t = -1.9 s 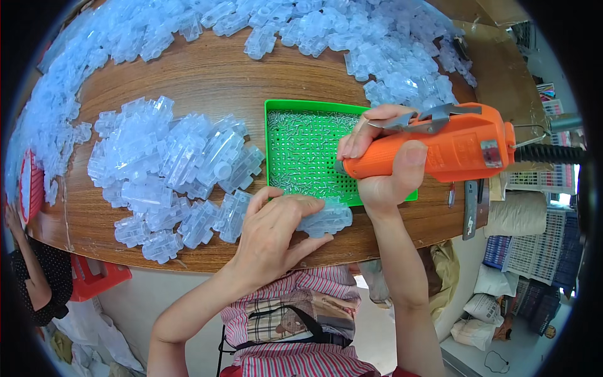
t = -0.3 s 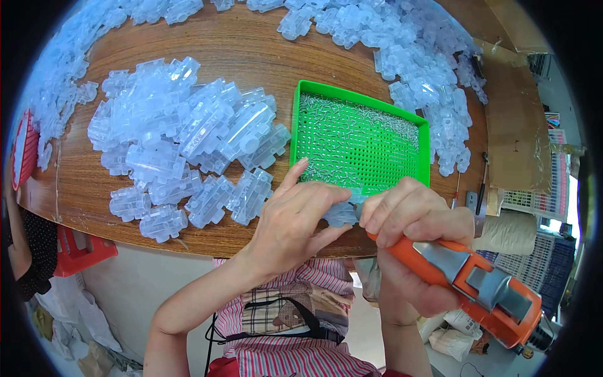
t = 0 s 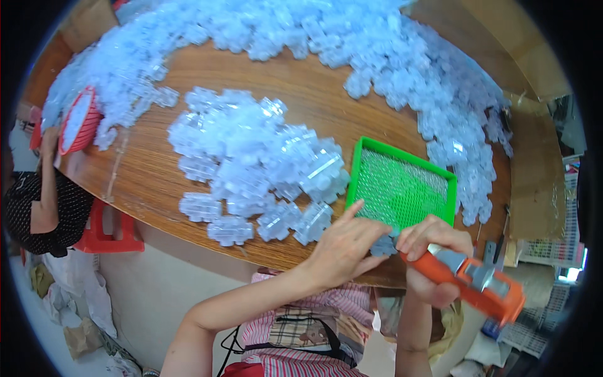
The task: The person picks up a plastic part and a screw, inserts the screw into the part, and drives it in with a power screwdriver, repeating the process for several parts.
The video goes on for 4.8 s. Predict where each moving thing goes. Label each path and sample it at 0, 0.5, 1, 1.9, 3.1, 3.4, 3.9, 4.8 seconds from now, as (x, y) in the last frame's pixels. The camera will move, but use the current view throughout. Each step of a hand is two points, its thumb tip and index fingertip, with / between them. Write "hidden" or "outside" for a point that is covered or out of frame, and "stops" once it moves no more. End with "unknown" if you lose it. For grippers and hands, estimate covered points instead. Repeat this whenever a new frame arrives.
orange power screwdriver: (460, 275) (489, 195) (482, 121) (482, 121) (470, 186) (471, 186) (488, 217) (471, 289)
clear plastic part: hidden hidden hidden (418, 229) (386, 242) stops
left hand: (382, 256)/(387, 230) (285, 218)/(303, 191) (278, 219)/(301, 191) (401, 258)/(415, 203) (376, 263)/(391, 228) (376, 262)/(389, 223) (377, 260)/(382, 218) (376, 261)/(383, 219)
right hand: (449, 309)/(439, 223) (520, 227)/(485, 163) (427, 130)/(442, 121) (407, 251)/(444, 212) (455, 168)/(445, 157) (456, 169)/(444, 159) (490, 208)/(467, 170) (451, 298)/(434, 248)

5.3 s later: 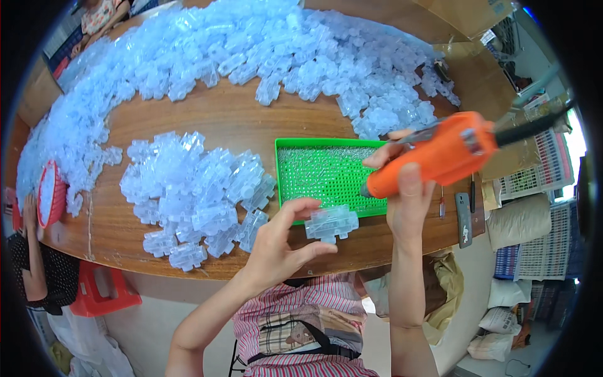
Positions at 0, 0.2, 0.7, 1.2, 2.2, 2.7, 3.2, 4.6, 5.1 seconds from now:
orange power screwdriver: (432, 158) (414, 63) (414, 63) (414, 63) (414, 63) (414, 63) (414, 63) (396, 135) (397, 136)
clear plastic part: (332, 224) (328, 222) (329, 234) (266, 202) hidden hidden hidden hidden hidden
clear plastic part: hidden hidden hidden hidden (318, 75) (399, 153) (360, 225) (327, 230) (328, 230)
left hand: (332, 250)/(313, 203) (322, 246)/(315, 202) (321, 264)/(314, 214) (273, 232)/(239, 177) outside (345, 218)/(357, 167) (353, 256)/(360, 186) (326, 248)/(316, 201) (327, 247)/(318, 205)
right hand: (410, 168)/(401, 127) (381, 199)/(436, 174) (328, 256)/(338, 206) (337, 244)/(353, 162) (311, 77)/(322, 67) (396, 172)/(419, 149) (366, 248)/(393, 212) (356, 132)/(352, 123) (359, 133)/(354, 127)

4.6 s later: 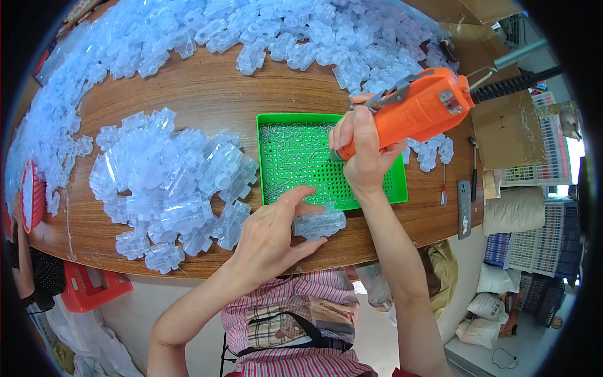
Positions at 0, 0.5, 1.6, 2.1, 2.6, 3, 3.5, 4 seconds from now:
orange power screwdriver: (407, 115) (409, 116) (434, 247) (420, 234) (440, 124) (417, 76) stops
clear plastic part: (319, 222) (321, 222) (320, 223) (323, 223) (95, 170) hidden hidden hidden
left hand: (319, 241)/(308, 189) (320, 240)/(310, 194) (321, 237)/(312, 196) (326, 237)/(317, 193) (106, 178)/(82, 160) (113, 183)/(93, 154) (208, 181)/(202, 132) (360, 247)/(380, 164)
right hand: (359, 108)/(354, 97) (364, 109)/(357, 101) (401, 270)/(381, 213) (371, 248)/(370, 169) (449, 150)/(421, 93) (363, 85)/(373, 77) (395, 73)/(393, 80) (382, 191)/(374, 200)

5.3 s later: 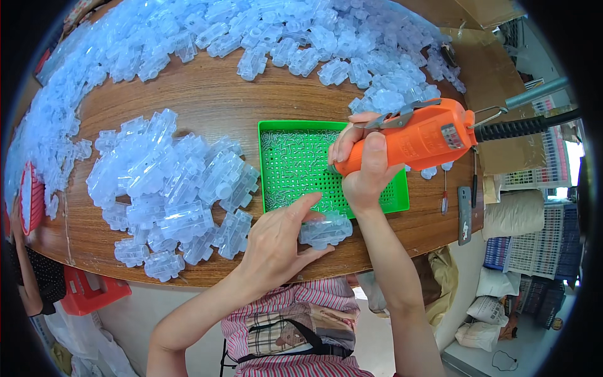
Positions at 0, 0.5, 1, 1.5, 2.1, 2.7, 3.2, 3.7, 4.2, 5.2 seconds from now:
orange power screwdriver: (407, 139) (406, 137) (448, 271) (412, 277) (473, 177) (520, 40) (520, 40) (520, 40) (520, 40) (441, 137)
clear plastic part: (325, 230) (327, 230) (326, 230) (319, 227) (308, 234) hidden hidden hidden hidden hidden
clear plastic part: hidden hidden hidden hidden hidden hidden (357, 100) (423, 130) (372, 213) (320, 230)
left hand: (325, 248)/(315, 193) (325, 245)/(318, 200) (327, 246)/(317, 200) (322, 244)/(318, 200) (304, 248)/(294, 211) (176, 226)/(138, 176) (169, 139)/(170, 109) (200, 127)/(206, 113) (372, 263)/(376, 189) (313, 251)/(321, 194)
right hand: (373, 135)/(354, 116) (369, 134)/(351, 118) (447, 317)/(417, 223) (391, 287)/(365, 227) (484, 168)/(438, 106) (404, 121)/(404, 110) (355, 110)/(360, 97) (436, 130)/(425, 115) (394, 213)/(371, 184) (385, 121)/(366, 108)

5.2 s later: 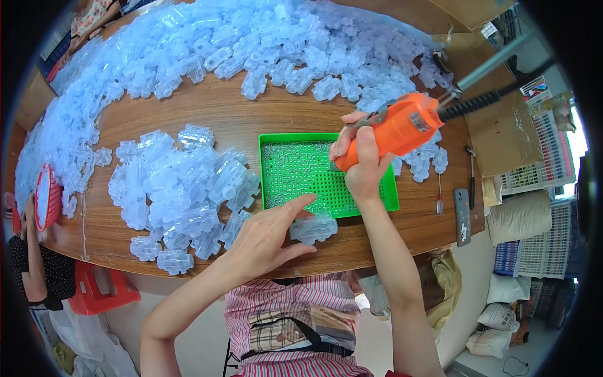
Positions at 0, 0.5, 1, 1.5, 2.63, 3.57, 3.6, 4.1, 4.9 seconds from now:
orange power screwdriver: (391, 132) (374, 137) (369, 143) (344, 234) (413, 140) (369, 39) (369, 39) (369, 39) (396, 136)
clear plastic part: (313, 228) (314, 227) (315, 228) (314, 228) (126, 175) hidden hidden hidden hidden
clear plastic part: hidden hidden hidden hidden hidden (393, 108) (399, 111) (354, 207) (316, 227)
left hand: (308, 247)/(313, 195) (310, 246)/(303, 200) (311, 246)/(303, 201) (310, 248)/(303, 201) (135, 186)/(120, 159) (250, 193)/(258, 151) (259, 195)/(268, 152) (344, 231)/(349, 175) (315, 246)/(304, 203)
right hand: (362, 128)/(348, 119) (368, 127)/(346, 121) (374, 138)/(347, 123) (412, 287)/(362, 213) (452, 175)/(415, 113) (383, 112)/(393, 97) (386, 113)/(395, 101) (391, 182)/(375, 172) (360, 135)/(345, 120)

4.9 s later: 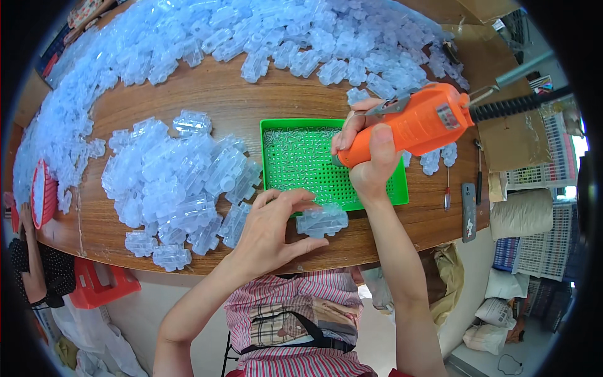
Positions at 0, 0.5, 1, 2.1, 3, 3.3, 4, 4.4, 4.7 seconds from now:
orange power screwdriver: (407, 126) (405, 126) (400, 131) (364, 276) (564, 216) stops
clear plastic part: (321, 221) (322, 221) (323, 222) (317, 221) (336, 236) (339, 241) hidden hidden hidden
left hand: (320, 241)/(309, 195) (323, 245)/(308, 202) (322, 243)/(309, 200) (321, 241)/(315, 202) (322, 251)/(331, 203) (325, 257)/(331, 218) (152, 213)/(123, 207) (152, 236)/(120, 214) (153, 226)/(127, 205)
right hand: (374, 124)/(357, 106) (366, 127)/(346, 110) (366, 137)/(342, 113) (347, 268)/(352, 233) (331, 258)/(353, 215) (333, 258)/(356, 219) (393, 210)/(400, 199) (372, 211)/(391, 197) (379, 210)/(400, 196)

